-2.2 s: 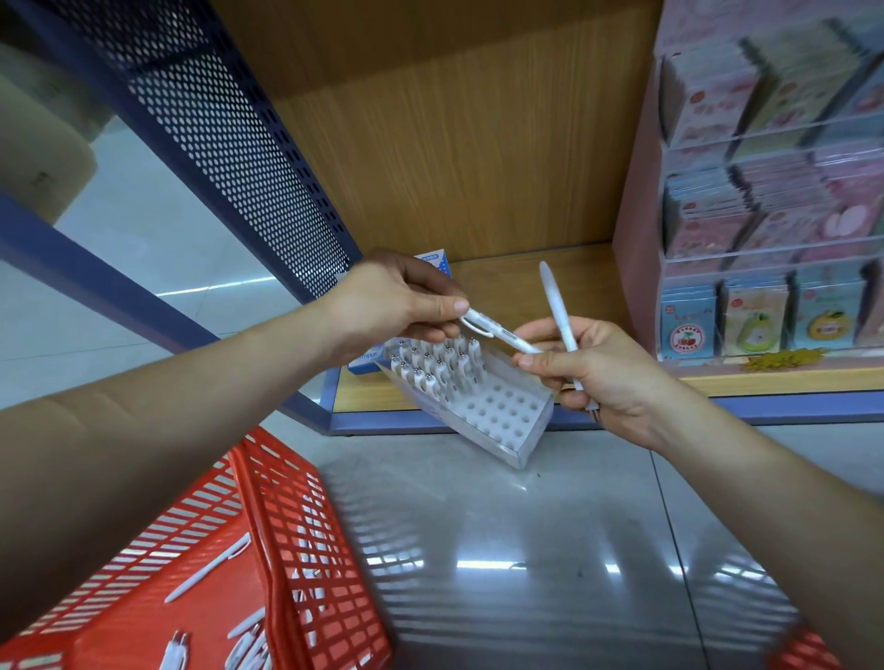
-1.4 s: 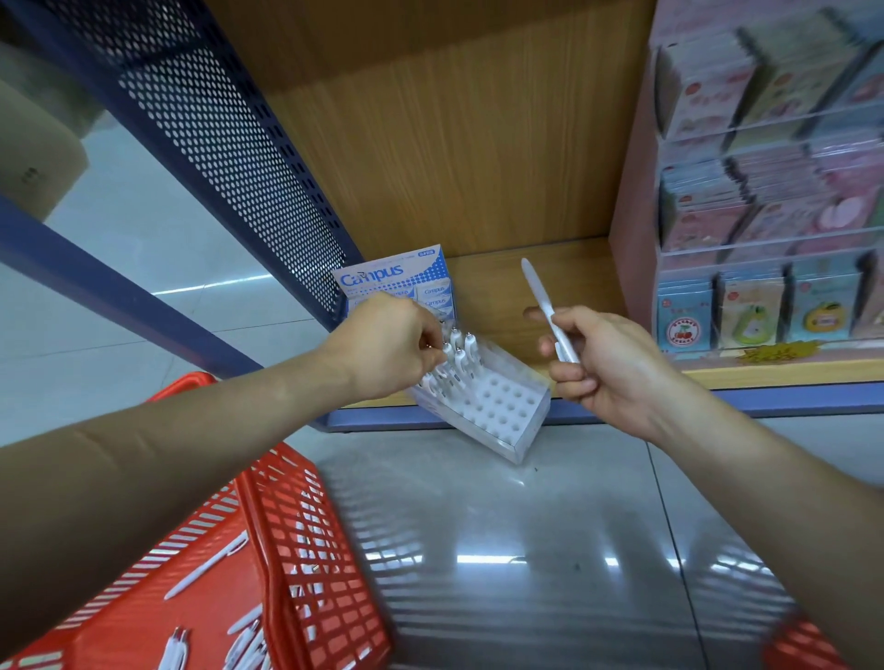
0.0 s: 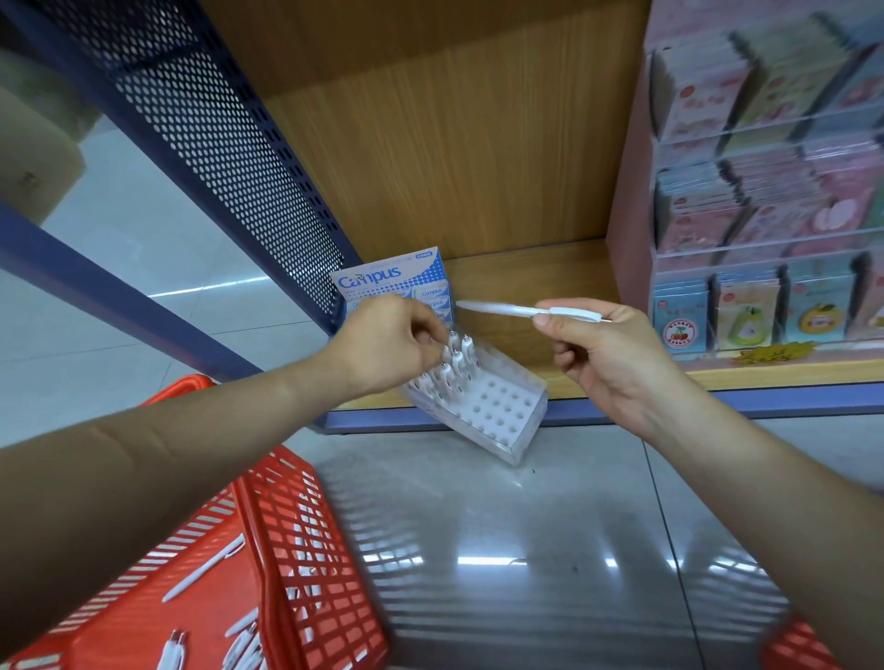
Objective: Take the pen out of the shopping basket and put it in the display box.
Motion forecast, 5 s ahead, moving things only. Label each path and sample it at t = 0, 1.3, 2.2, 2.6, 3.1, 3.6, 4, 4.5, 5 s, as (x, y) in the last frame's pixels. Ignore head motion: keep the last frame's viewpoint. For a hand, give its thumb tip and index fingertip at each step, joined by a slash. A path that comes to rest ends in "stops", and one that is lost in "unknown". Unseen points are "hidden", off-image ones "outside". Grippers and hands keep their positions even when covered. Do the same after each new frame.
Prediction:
white click pen: (532, 311) (459, 335) (474, 350) (478, 354) hidden hidden hidden hidden hidden
bunch of white pens: hidden hidden hidden hidden outside outside outside outside (206, 656)
left hand: (440, 348)/(448, 345) (463, 306)/(456, 310) (472, 340)/(475, 332) (486, 342)/(484, 340) (405, 295)/(416, 297) (198, 414)/(244, 413) (92, 597)/(138, 576) outside/(248, 599) outside/(216, 631)
right hand: (531, 324)/(532, 310) (546, 363)/(526, 354) (545, 379)/(521, 379) (539, 375)/(518, 378) (538, 353)/(521, 327) (331, 417)/(287, 415) (110, 601)/(114, 572) (267, 550)/(293, 495) (269, 559)/(300, 526)

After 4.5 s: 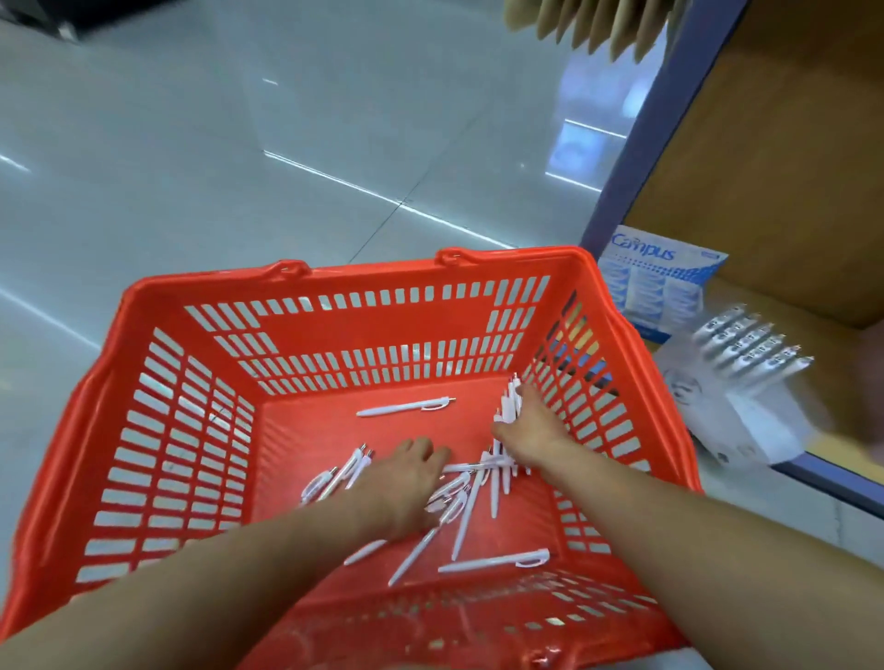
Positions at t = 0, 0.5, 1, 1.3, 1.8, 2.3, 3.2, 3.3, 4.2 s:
bunch of white pens: (510, 421) (481, 436) (470, 443) (468, 444) (449, 433) (463, 413) (454, 373) (467, 361) outside
bunch of white pens: (431, 500) (397, 479) (379, 448) (363, 464) (359, 467) (351, 458) hidden hidden hidden
white click pen: hidden hidden hidden hidden hidden hidden (419, 392) (431, 380) (857, 297)
left hand: (444, 516)/(447, 453) (397, 497)/(400, 463) (381, 452)/(372, 452) (377, 455)/(361, 457) (383, 454)/(377, 459) (380, 427)/(384, 429) (378, 337)/(387, 330) (377, 325)/(388, 313) (805, 237)/(829, 227)
right hand: (494, 423)/(516, 391) (469, 431)/(495, 419) (462, 450)/(483, 450) (460, 454)/(481, 445) (424, 407)/(426, 417) (436, 401)/(436, 404) (414, 380)/(410, 382) (426, 371)/(428, 374) outside/(883, 358)

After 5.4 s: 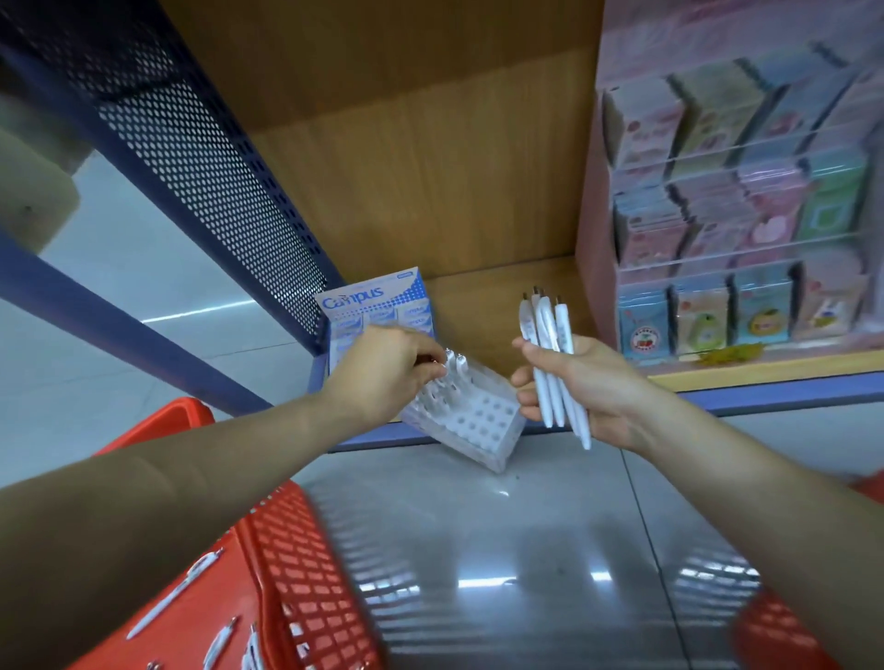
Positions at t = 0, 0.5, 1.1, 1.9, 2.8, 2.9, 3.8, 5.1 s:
white click pen: (535, 359) (530, 352) (508, 353) (450, 345) (464, 360) (465, 360) hidden hidden
white click pen: hidden hidden hidden hidden (536, 339) (536, 340) (511, 341) (417, 379)
white click pen: hidden hidden hidden hidden (554, 335) (554, 336) (544, 352) (516, 353)
white click pen: hidden hidden hidden hidden (573, 367) (574, 367) (566, 371) (556, 383)
left hand: (445, 365)/(443, 362) (450, 355)/(453, 350) (460, 375)/(460, 363) (421, 320)/(425, 315) (467, 346)/(468, 340) (467, 346)/(469, 340) (486, 344)/(477, 323) (429, 370)/(426, 368)
right hand: (517, 343)/(510, 355) (518, 350)/(506, 348) (500, 375)/(510, 358) (546, 354)/(534, 353) (528, 346)/(525, 345) (529, 345)/(524, 343) (516, 352)/(501, 352) (512, 363)/(495, 362)

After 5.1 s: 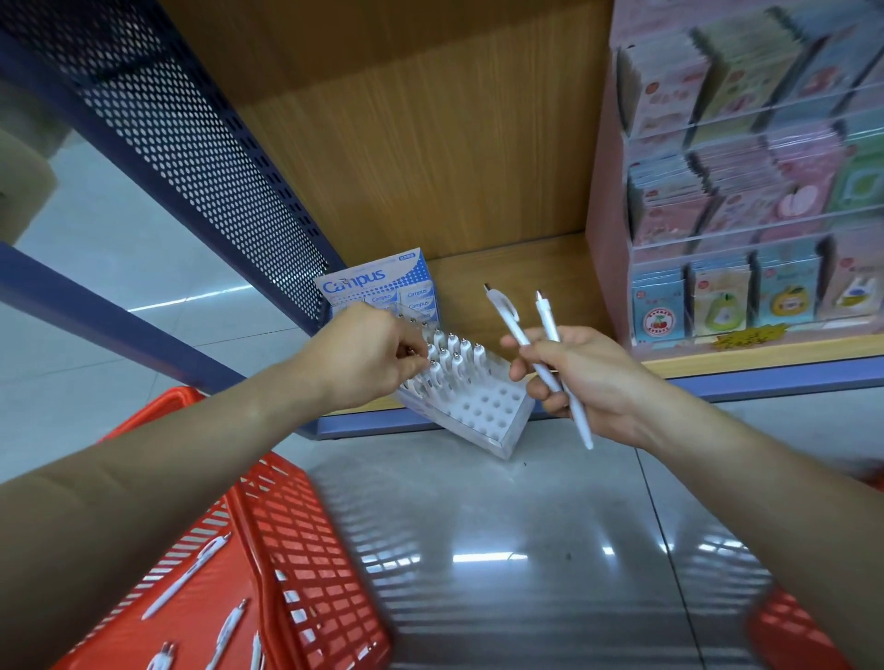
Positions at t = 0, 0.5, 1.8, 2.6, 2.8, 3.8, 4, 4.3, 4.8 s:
white click pen: (522, 338) (514, 341) (480, 334) (434, 359) (439, 370) hidden hidden hidden hidden
white click pen: (565, 370) (562, 375) (566, 364) (542, 354) (536, 348) (501, 336) (496, 350) (472, 334) (457, 353)
left hand: (431, 358)/(429, 356) (432, 368)/(426, 369) (434, 320)/(436, 315) (442, 351)/(442, 348) (449, 366)/(446, 362) (450, 309)/(449, 293) (455, 304)/(462, 301) (430, 295)/(425, 295) (466, 341)/(455, 336)
right hand: (518, 350)/(500, 348) (509, 350)/(501, 353) (503, 349)/(510, 341) (533, 340)/(506, 341) (521, 335)/(502, 325) (508, 355)/(491, 346) (505, 356)/(480, 358) (527, 343)/(511, 346) (531, 375)/(518, 368)

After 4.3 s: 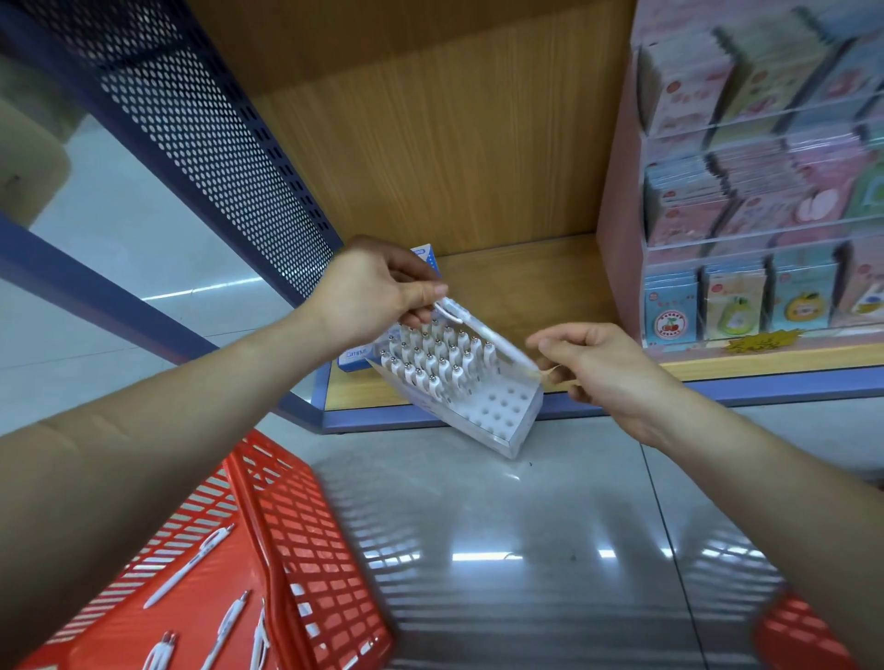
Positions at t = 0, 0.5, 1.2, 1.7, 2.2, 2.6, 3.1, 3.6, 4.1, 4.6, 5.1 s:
white click pen: (483, 332) (468, 350) (473, 362) (478, 365) hidden hidden hidden hidden hidden hidden hidden
bunch of white pens: hidden hidden hidden hidden (289, 592) (289, 592) (289, 592) (279, 591) (258, 610) (214, 606) outside
bunch of white pens: hidden hidden hidden hidden outside outside outside outside (210, 641) (138, 664) (52, 640)
left hand: (443, 290)/(437, 291) (477, 339)/(466, 333) (476, 356)/(480, 344) (484, 363)/(486, 352) (307, 356)/(313, 362) (142, 554)/(172, 547) outside/(139, 627) outside/(145, 668) (217, 650)/(202, 635) (148, 615)/(124, 651) (24, 615)/(23, 642)
right hand: (538, 341)/(522, 344) (541, 374)/(527, 367) (530, 408)/(520, 372) (525, 406)/(520, 367) (497, 334)/(473, 315) (150, 520)/(120, 500) (232, 586)/(245, 539) (266, 607)/(290, 570) (258, 657)/(284, 614) (186, 591)/(185, 608) (75, 646)/outside

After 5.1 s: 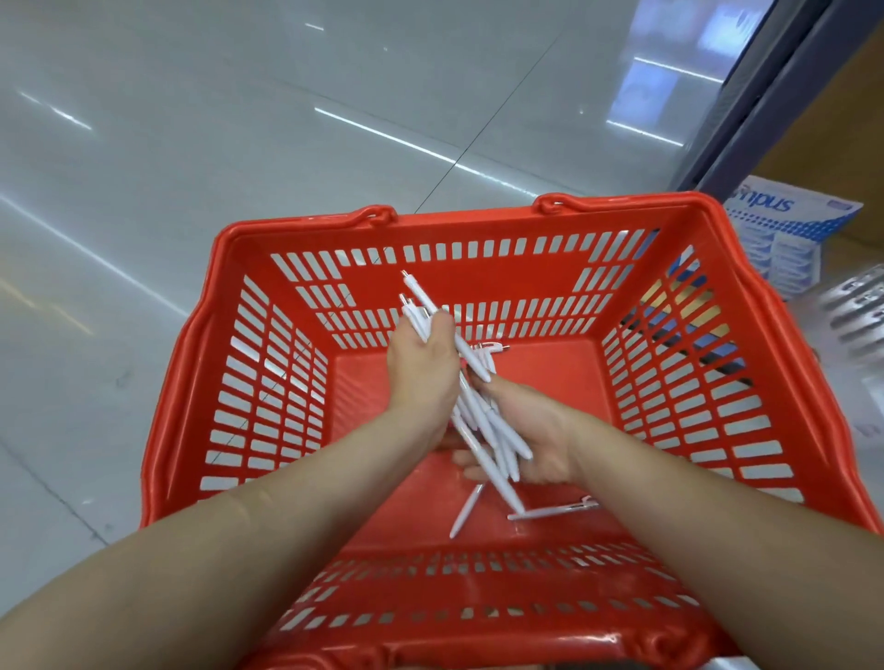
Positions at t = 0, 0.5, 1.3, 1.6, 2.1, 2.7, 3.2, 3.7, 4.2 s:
bunch of white pens: (495, 435) (592, 408) (694, 310) outside outside outside outside outside outside
bunch of white pens: (442, 345) (440, 315) hidden hidden hidden hidden hidden hidden hidden
white click pen: hidden hidden (596, 269) (815, 223) outside outside outside outside outside
left hand: (440, 311)/(444, 332) (426, 272)/(449, 287) (591, 185)/(590, 219) (768, 133)/(727, 191) outside outside outside outside outside
right hand: (462, 363)/(440, 411) (527, 413)/(553, 416) (611, 340)/(641, 337) (856, 310)/(880, 315) outside outside outside outside outside

